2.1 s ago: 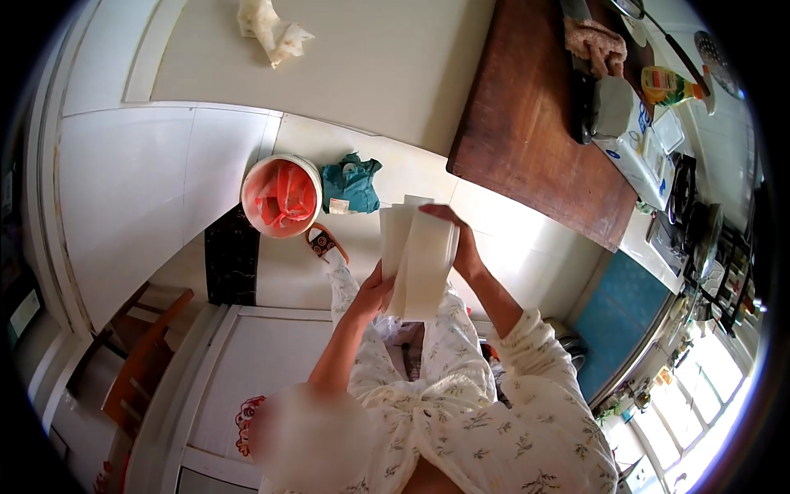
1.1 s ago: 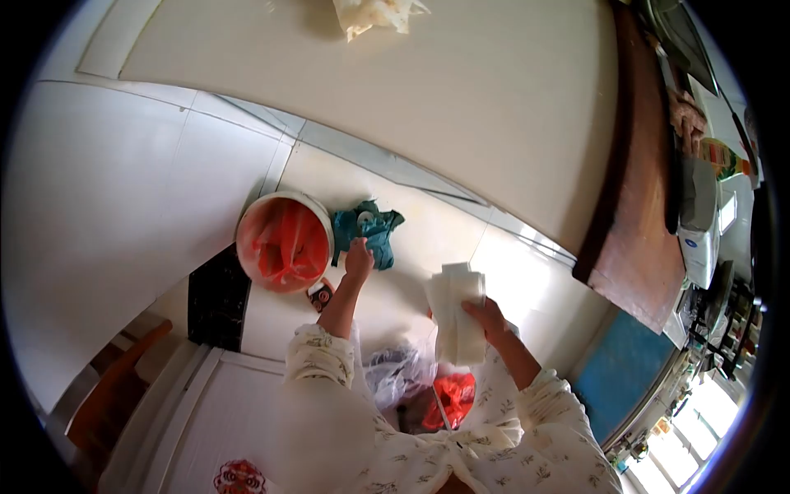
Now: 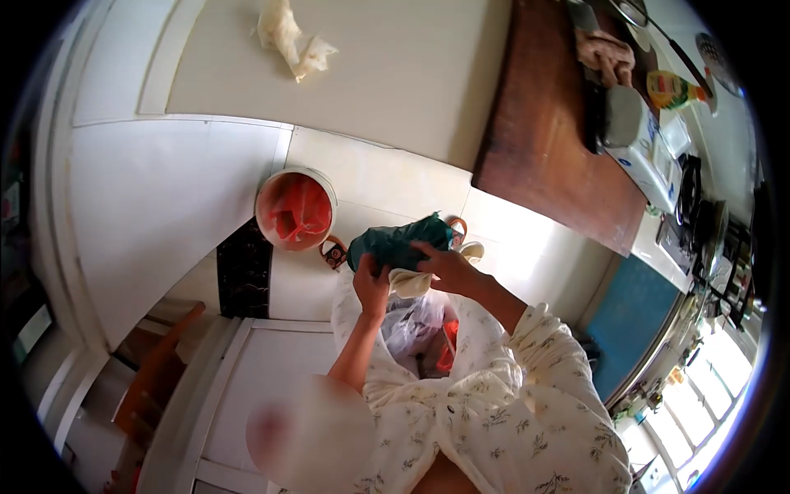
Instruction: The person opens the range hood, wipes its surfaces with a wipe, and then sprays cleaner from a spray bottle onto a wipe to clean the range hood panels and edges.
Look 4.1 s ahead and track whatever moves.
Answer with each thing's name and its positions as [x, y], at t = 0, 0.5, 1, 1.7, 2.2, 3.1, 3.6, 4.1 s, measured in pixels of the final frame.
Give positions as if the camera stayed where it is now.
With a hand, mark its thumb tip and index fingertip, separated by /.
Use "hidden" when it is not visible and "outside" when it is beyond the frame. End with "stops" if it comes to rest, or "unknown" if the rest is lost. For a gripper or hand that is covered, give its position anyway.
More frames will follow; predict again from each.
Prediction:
stack of white sheets: [415, 283] [486, 304] [498, 336] [462, 337] [443, 332] [402, 321] hidden hidden
green plastic mailer bag: [397, 243] [411, 284] [414, 277] [407, 268] [407, 261] [378, 216] [351, 278] [355, 303]
left hand: [384, 266]/[378, 259] [377, 279]/[363, 269] [401, 297]/[389, 290] [449, 328]/[447, 311] [508, 331]/[512, 310] [369, 342]/[369, 335] [377, 333]/[370, 322] [410, 339]/[409, 333]
right hand: [432, 280]/[426, 274] [459, 344]/[451, 342] [510, 350]/[516, 336] [446, 304]/[441, 294] [427, 293]/[426, 272] [420, 267]/[424, 234] [382, 288]/[391, 256] [386, 301]/[377, 297]

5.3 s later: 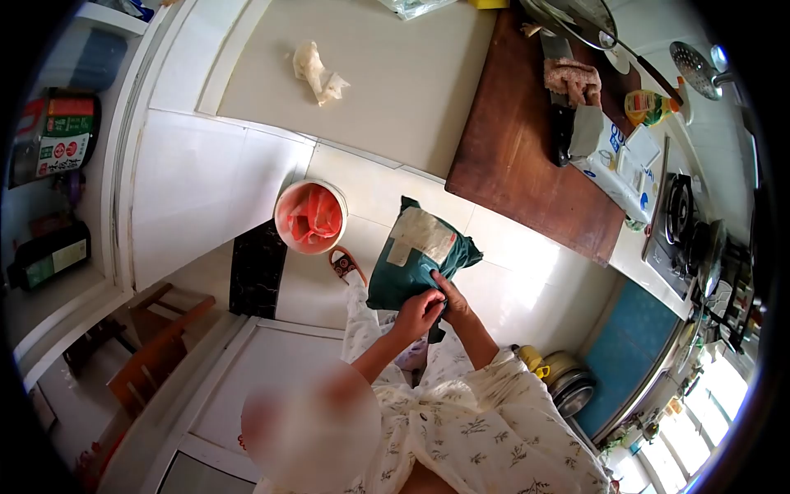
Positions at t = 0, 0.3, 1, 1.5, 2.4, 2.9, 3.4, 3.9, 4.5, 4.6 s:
green plastic mailer bag: [417, 257] [440, 260] [444, 243] [386, 178] [368, 115] hidden hidden hidden hidden hidden
cabinet door: hidden hidden [307, 170] [293, 189] [298, 177] [336, 155] hidden hidden hidden hidden
left hand: [442, 306]/[442, 298] [399, 198]/[394, 185] [351, 211]/[350, 213] [324, 238]/[324, 237] [337, 237]/[331, 234] [376, 182]/[375, 185] [400, 159]/[384, 139] [363, 147]/[352, 140] [317, 92]/[296, 77] [313, 90]/[302, 83]
right hand: [435, 274]/[426, 271] [445, 269]/[446, 260] [441, 254]/[454, 240] [381, 197]/[398, 184] [375, 107]/[386, 112] [431, 243]/[428, 249] [509, 307]/[502, 307] [587, 319]/[579, 317] [598, 323]/[590, 320] [601, 323]/[594, 319]

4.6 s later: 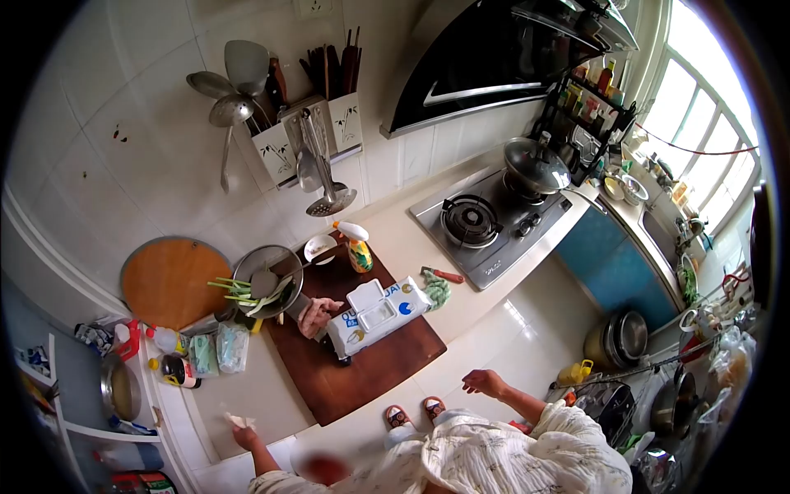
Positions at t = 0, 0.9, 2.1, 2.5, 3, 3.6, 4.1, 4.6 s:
crumpled white wipe: [238, 421] [445, 306] [430, 112] [455, 21] [447, 12] [418, 26] [378, 108] [380, 125]
left hand: [247, 425]/[240, 425] [426, 320]/[427, 313] [439, 106]/[423, 98] [451, 24]/[443, 4] [443, 39]/[435, 12] [424, 45]/[419, 24] [384, 118]/[378, 100] [391, 135]/[383, 119]
right hand: [465, 381]/[463, 382] [461, 300]/[451, 272] [571, 54]/[574, 33] outside outside stops

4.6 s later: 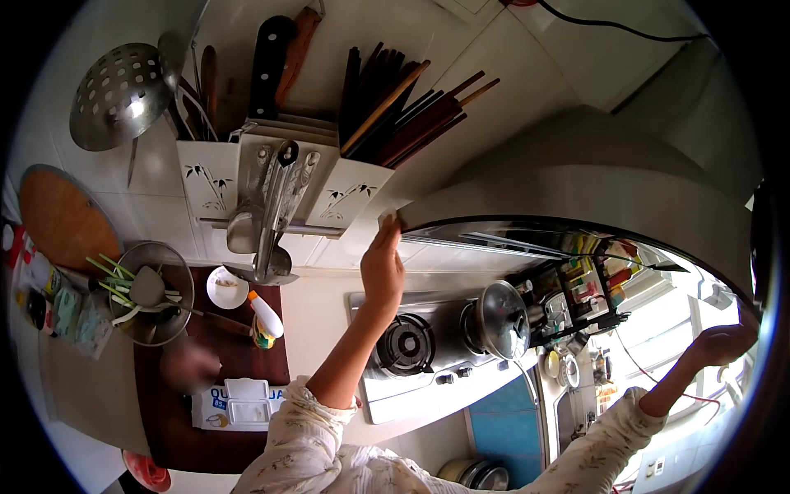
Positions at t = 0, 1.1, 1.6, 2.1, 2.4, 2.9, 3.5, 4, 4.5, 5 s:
crumpled white wipe: [388, 219] [394, 227] [493, 191] [390, 221] [392, 220] [388, 223] [387, 223] [550, 164] [673, 170] [739, 219]
left hand: [391, 247]/[399, 221] [387, 238]/[390, 215] [481, 238]/[504, 200] [388, 242]/[398, 224] [389, 235]/[401, 223] [391, 241]/[400, 230] [386, 242]/[391, 234] [529, 214]/[567, 175] [629, 225]/[685, 191] [695, 269]/[745, 249]

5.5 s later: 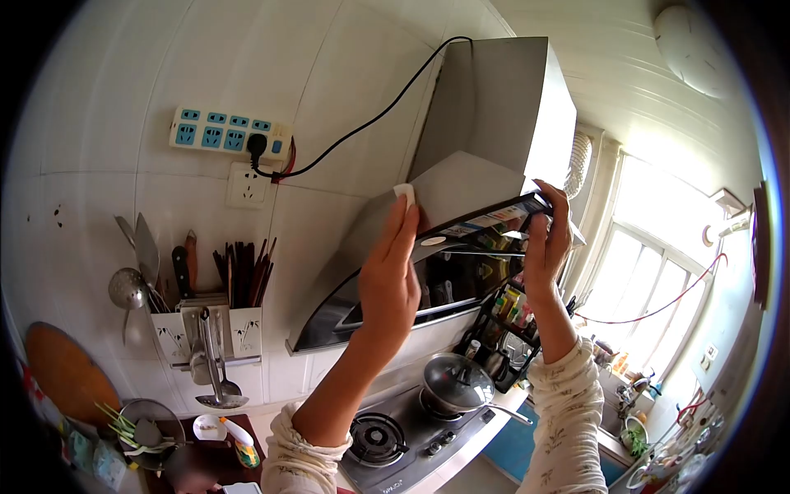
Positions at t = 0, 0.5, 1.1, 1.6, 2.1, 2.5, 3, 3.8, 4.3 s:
crumpled white wipe: [404, 194] [378, 212] [449, 168] [286, 336] [306, 284] [286, 341] [304, 347] [346, 381] [350, 360]
left hand: [403, 254]/[417, 203] [377, 268]/[387, 222] [460, 229]/[464, 183] [296, 347]/[290, 329] [318, 318]/[313, 287] [298, 359]/[289, 340] [303, 351]/[293, 339] [344, 380]/[335, 373] [358, 389]/[339, 373]
right hand: [539, 210]/[538, 186] [539, 209]/[540, 183] [555, 210]/[557, 189] [551, 209]/[547, 197] [597, 215]/[596, 205] [599, 213]/[601, 207] [557, 276]/[565, 264] [381, 390]/[377, 374] [357, 367]/[358, 359]

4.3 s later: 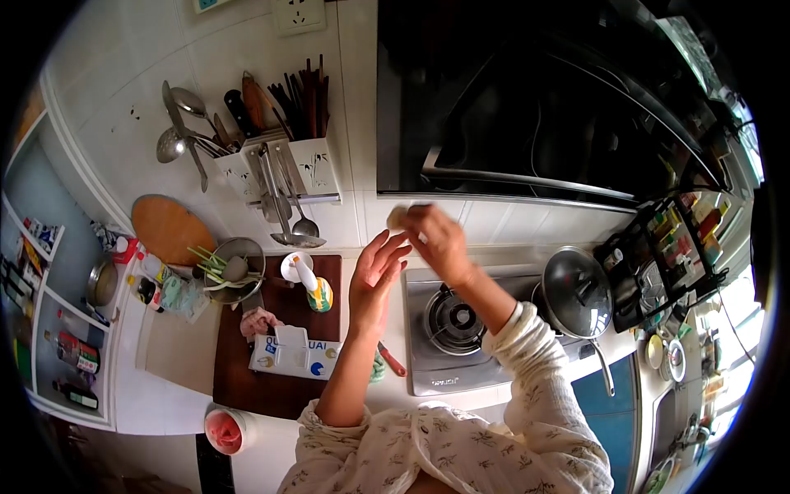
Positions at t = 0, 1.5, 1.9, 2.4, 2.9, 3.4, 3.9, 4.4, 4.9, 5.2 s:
crumpled white wipe: [399, 219] [410, 206] [430, 196] [431, 193] [397, 103] [382, 99] hidden hidden hidden [744, 171]
left hand: [399, 262]/[388, 233] [352, 280]/[354, 272] [352, 285]/[354, 276] [336, 300]/[338, 291] [339, 303]/[344, 293] [360, 308]/[364, 296] [367, 140]/[321, 63] unknown
right hand: [411, 230]/[407, 219] [407, 207]/[416, 204] [435, 196]/[439, 195] [439, 197]/[444, 194] [426, 110]/[430, 101] [415, 111]/[417, 93] unknown

